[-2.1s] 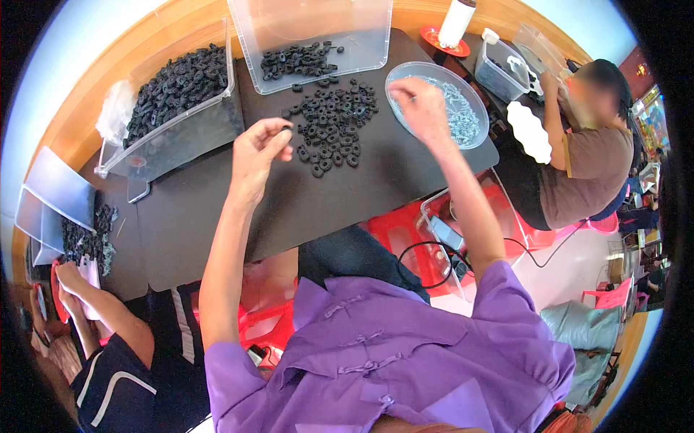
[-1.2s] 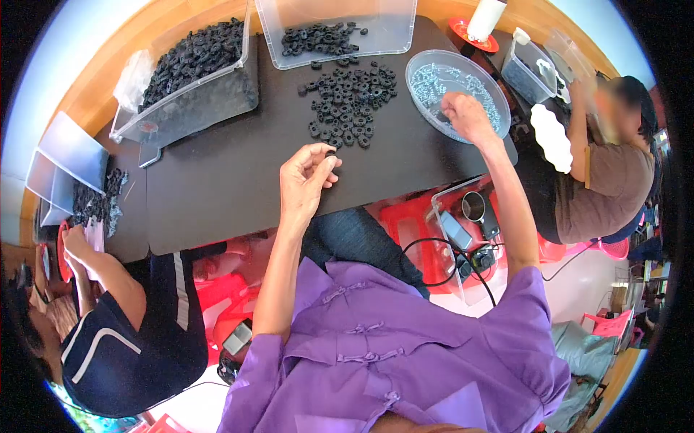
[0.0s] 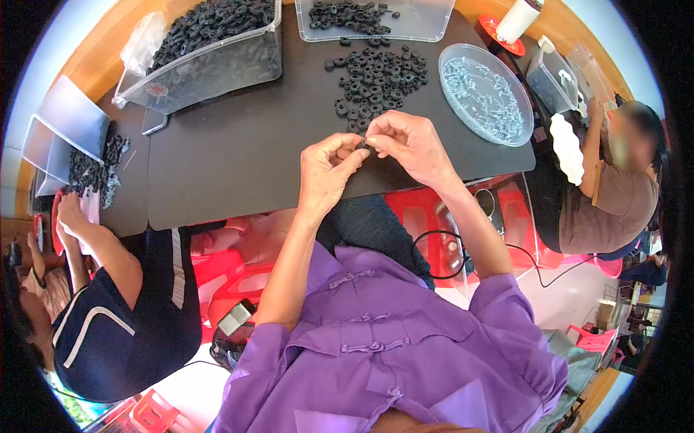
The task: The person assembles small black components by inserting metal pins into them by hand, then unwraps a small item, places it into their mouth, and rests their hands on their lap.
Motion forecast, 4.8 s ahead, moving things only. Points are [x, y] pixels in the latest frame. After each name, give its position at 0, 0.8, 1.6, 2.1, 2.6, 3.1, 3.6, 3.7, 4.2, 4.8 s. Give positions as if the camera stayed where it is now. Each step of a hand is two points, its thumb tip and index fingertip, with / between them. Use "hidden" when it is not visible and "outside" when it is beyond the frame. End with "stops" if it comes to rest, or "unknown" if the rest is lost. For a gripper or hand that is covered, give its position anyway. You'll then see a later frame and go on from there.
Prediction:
small black plastic ring: hidden hidden [366, 94] [374, 134] [368, 145] [372, 147] [374, 157] [373, 156] [373, 148] [366, 153]
left hand: [364, 150]/[364, 141] [365, 152]/[366, 143] [365, 151]/[363, 144] [365, 150]/[364, 144] [363, 154]/[363, 145] [366, 154]/[368, 147] [369, 164]/[368, 155] [369, 163]/[368, 156] stops
right hand: [371, 140]/[370, 136] [397, 107]/[396, 103] [370, 98]/[371, 89] [377, 133]/[373, 126] [374, 145]/[369, 139] [383, 147]/[380, 141] [384, 154]/[385, 149] [383, 151]/[383, 146] [382, 148]/[378, 145] [378, 148]/[379, 145]

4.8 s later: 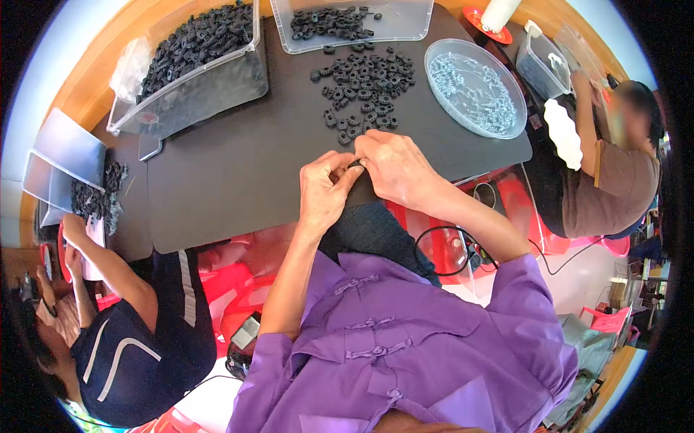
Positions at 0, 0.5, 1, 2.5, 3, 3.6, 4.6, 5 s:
small black plastic ring: [354, 165] [353, 160] hidden [119, 49] hidden hidden hidden hidden
small black plastic ring: [358, 162] [355, 161] hidden [121, 47] hidden hidden hidden hidden
small black plastic ring: hidden hidden hidden hidden [348, 140] [354, 141] [341, 155] [327, 152]
left hand: [358, 169]/[357, 161] [352, 164]/[351, 153] [352, 163]/[350, 156] [124, 53]/[115, 50] [291, 112]/[292, 102] [351, 147]/[348, 135] [339, 161]/[339, 147] [322, 150]/[329, 137]
right hand: [369, 157]/[370, 154] [366, 161]/[362, 156] [359, 175]/[361, 153] [376, 149]/[379, 144] [388, 133]/[388, 133] [394, 125]/[389, 125] [472, 104]/[471, 100] [461, 91]/[454, 85]

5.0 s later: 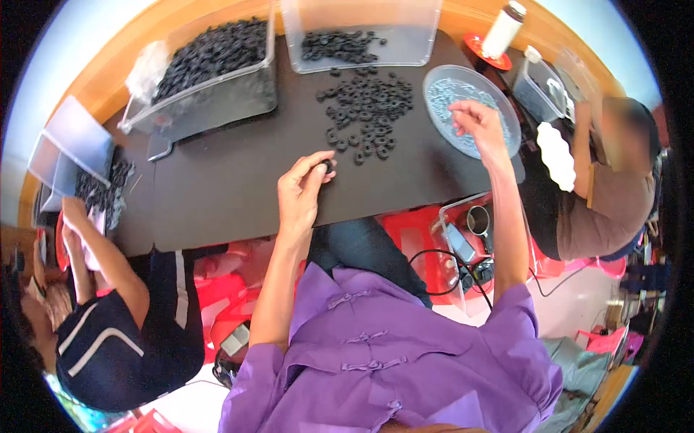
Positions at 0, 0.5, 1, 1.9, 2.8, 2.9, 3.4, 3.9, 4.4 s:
small black plastic ring: [326, 166] [330, 168] [327, 167] [323, 165] [332, 168] [333, 170] [337, 176] stops
small metal pin: [451, 110] [333, 160] [330, 161] [326, 163] hidden hidden hidden hidden hidden
left hand: [323, 164]/[330, 153] [333, 174]/[330, 159] [331, 173]/[330, 163] [327, 166]/[328, 160] [335, 172]/[336, 161] [336, 173]/[337, 163] [339, 180]/[339, 171] stops
right hand: [455, 114]/[449, 110] [338, 160]/[334, 154] [341, 177]/[333, 164] [374, 114]/[375, 112] [348, 163]/[342, 158] [348, 164]/[344, 159] [349, 170]/[348, 167] [343, 179]/[337, 170] [346, 193]/[342, 162]

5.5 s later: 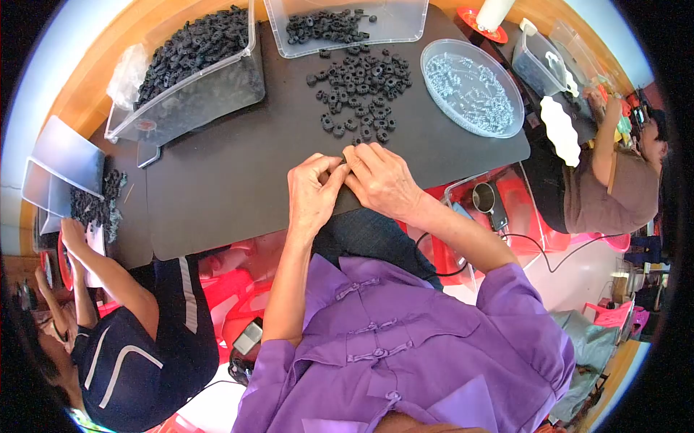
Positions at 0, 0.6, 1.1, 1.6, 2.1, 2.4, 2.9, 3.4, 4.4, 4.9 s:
small black plastic ring: hidden hidden hidden hidden [319, 144] [322, 156] [311, 158] [302, 160] [306, 164] [311, 165]
small metal pin: hidden hidden hidden hidden hidden hidden hidden [361, 131] [307, 164] [312, 164]
left hand: [344, 166]/[340, 164] [275, 132]/[273, 132] [290, 80]/[291, 71] [350, 101]/[357, 92] [317, 152]/[320, 139] [319, 164]/[323, 150] [309, 165]/[311, 145] [304, 163]/[300, 153] [313, 168]/[310, 152] [313, 168]/[311, 160]
right hand: [349, 175]/[348, 151] [344, 178]/[340, 138] [347, 184]/[356, 180] [349, 185]/[356, 181] [364, 163]/[369, 158] [457, 90]/[460, 81] [468, 86]/[464, 81] [374, 130]/[366, 128] [317, 173]/[316, 162] [375, 101]/[376, 97]

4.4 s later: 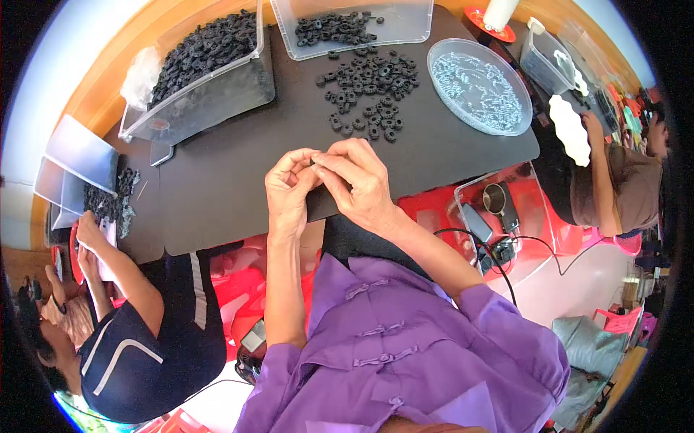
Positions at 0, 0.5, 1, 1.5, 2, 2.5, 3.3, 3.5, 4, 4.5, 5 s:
small black plastic ring: [313, 161] [318, 162] [320, 162] [321, 162] [325, 161] [334, 166] stops
small metal pin: [313, 160] [319, 161] [322, 161] [322, 161] [325, 160] [334, 165] hidden hidden hidden hidden hidden
small black plastic ring: hidden hidden [373, 94] [401, 98] [359, 139] [344, 166] stops
left hand: [320, 165]/[317, 150] [320, 165]/[318, 157] [322, 166]/[319, 156] [324, 165]/[322, 158] [326, 166]/[324, 155] [334, 171]/[334, 156] [339, 176]/[339, 166] [339, 174]/[339, 167] [338, 170]/[340, 163] [333, 168]/[337, 163] [338, 171]/[336, 166]
right hand: [324, 170]/[322, 158] [382, 101]/[383, 97] [378, 93]/[375, 91] [408, 95]/[402, 93] [362, 138]/[356, 134] [350, 160]/[345, 156] [350, 166]/[345, 161] [351, 170]/[349, 168] [349, 172]/[344, 161] [345, 182]/[342, 156] [344, 182]/[340, 154]

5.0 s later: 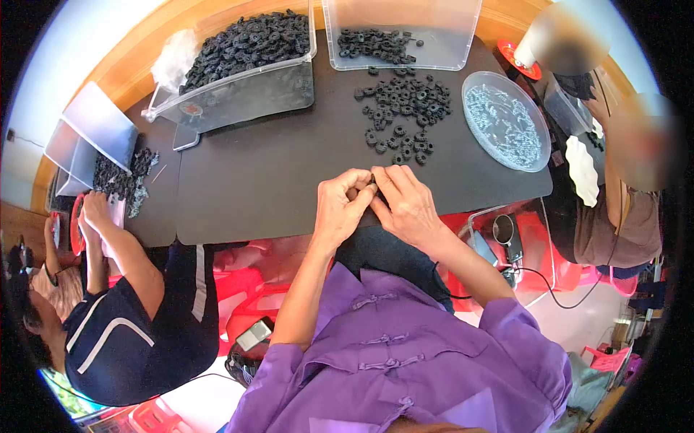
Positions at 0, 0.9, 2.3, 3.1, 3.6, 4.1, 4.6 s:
small black plastic ring: hidden [398, 161] [398, 161] [398, 161] [398, 161] [399, 160] [384, 175]
left hand: [371, 185]/[369, 180] [370, 185]/[371, 180] [358, 178]/[359, 165] [359, 178]/[360, 170] [406, 177]/[395, 152] [400, 169]/[402, 154] [378, 166]/[384, 165]
right hand: [376, 197]/[377, 169] [375, 197]/[380, 175] [536, 346]/[567, 282] unknown

